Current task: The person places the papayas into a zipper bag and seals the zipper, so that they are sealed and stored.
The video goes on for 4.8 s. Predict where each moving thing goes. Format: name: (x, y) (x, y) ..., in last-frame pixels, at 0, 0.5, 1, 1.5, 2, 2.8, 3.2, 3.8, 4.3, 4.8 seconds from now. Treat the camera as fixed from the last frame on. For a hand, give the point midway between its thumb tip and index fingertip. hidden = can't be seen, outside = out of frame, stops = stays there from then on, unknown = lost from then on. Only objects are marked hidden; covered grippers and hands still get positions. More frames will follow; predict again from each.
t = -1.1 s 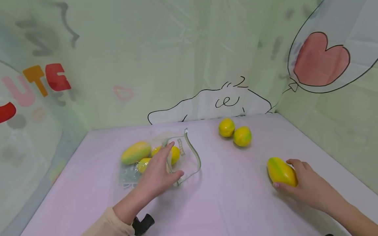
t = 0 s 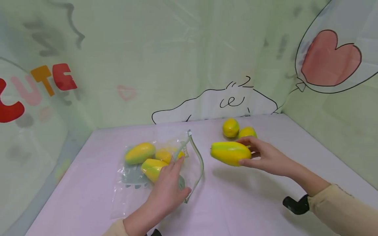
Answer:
yellow-green papaya: (230, 153) (197, 166) (189, 169) (179, 169) (154, 175) (163, 174) (164, 176) stops
yellow-green papaya: (247, 134) (247, 134) (247, 134) (247, 134) (247, 134) (247, 134) (247, 134) (248, 136) (250, 136) (250, 125)
yellow-green papaya: (154, 170) (154, 170) (154, 169) (144, 168) (138, 171) (136, 173) (137, 175) stops
left hand: (196, 172) (198, 171) (199, 170) (198, 169) (197, 159) (193, 162) (197, 168) (198, 172) stops
right hand: (246, 152) (211, 164) (205, 166) (195, 168) (189, 162) (249, 122) (254, 127) (257, 133) (259, 134) (260, 125)

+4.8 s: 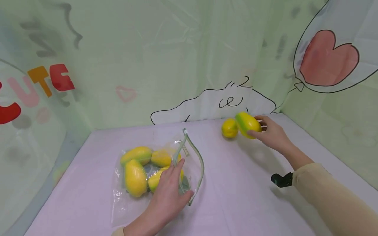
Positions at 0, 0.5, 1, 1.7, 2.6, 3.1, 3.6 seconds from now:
yellow-green papaya: (248, 125) (222, 133) (205, 147) (192, 157) (180, 152) (153, 159) (150, 163)
yellow-green papaya: (136, 155) (136, 155) (136, 155) (136, 155) (137, 157) (130, 162) (128, 163)
yellow-green papaya: (136, 178) (136, 178) (136, 178) (136, 178) (135, 181) (132, 185) (132, 187)
left hand: (198, 175) (198, 175) (198, 175) (198, 174) (193, 164) stops
right hand: (259, 125) (238, 133) (223, 146) (208, 154) (194, 150) (185, 152) (190, 155)

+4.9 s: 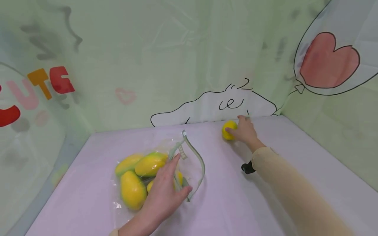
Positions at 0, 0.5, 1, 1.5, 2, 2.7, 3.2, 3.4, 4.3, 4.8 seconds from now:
yellow-green papaya: hidden (228, 128) (227, 131) (243, 130) (237, 132) (200, 158) (195, 164) (193, 165) (192, 169) (192, 168)

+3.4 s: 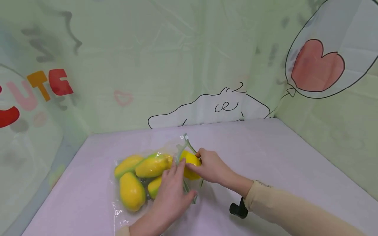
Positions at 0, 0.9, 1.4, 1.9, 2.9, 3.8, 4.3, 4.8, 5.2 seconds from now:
clear zipper bag: (155, 180) (156, 181) (155, 182) (155, 181) (168, 174) (170, 174) (175, 173) (177, 171) (177, 171)
yellow-green papaya: (159, 186) (159, 189) (158, 189) (156, 187) (168, 177) (171, 180) (177, 178) stops
yellow-green papaya: (152, 166) (152, 167) (152, 167) (151, 167) (158, 160) hidden hidden (162, 165) (162, 164)
yellow-green papaya: (190, 165) (188, 168) (188, 168) (188, 167) (191, 160) (196, 165) (199, 161) stops
yellow-green papaya: (128, 166) (123, 171) (124, 171) (123, 170) hidden (137, 159) (141, 159) hidden hidden
yellow-green papaya: (132, 192) (132, 196) (132, 197) (131, 195) (141, 192) (145, 193) (151, 194) (148, 187) (147, 187)
yellow-green papaya: hidden hidden hidden hidden (170, 157) (174, 162) (176, 159) (178, 157) (178, 156)
left hand: (200, 175) (206, 178) (208, 184) (205, 175) (189, 137) (204, 151) (206, 138) (200, 127) (201, 127)
right hand: (200, 162) (210, 162) (216, 154) (204, 143) (197, 136) (201, 130) stops

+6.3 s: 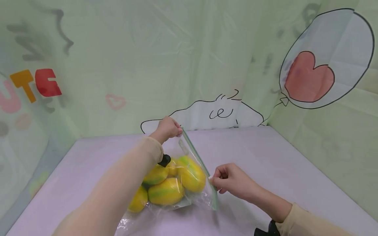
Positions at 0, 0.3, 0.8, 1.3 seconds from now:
right hand: (221, 183) (231, 202) (235, 214) unknown

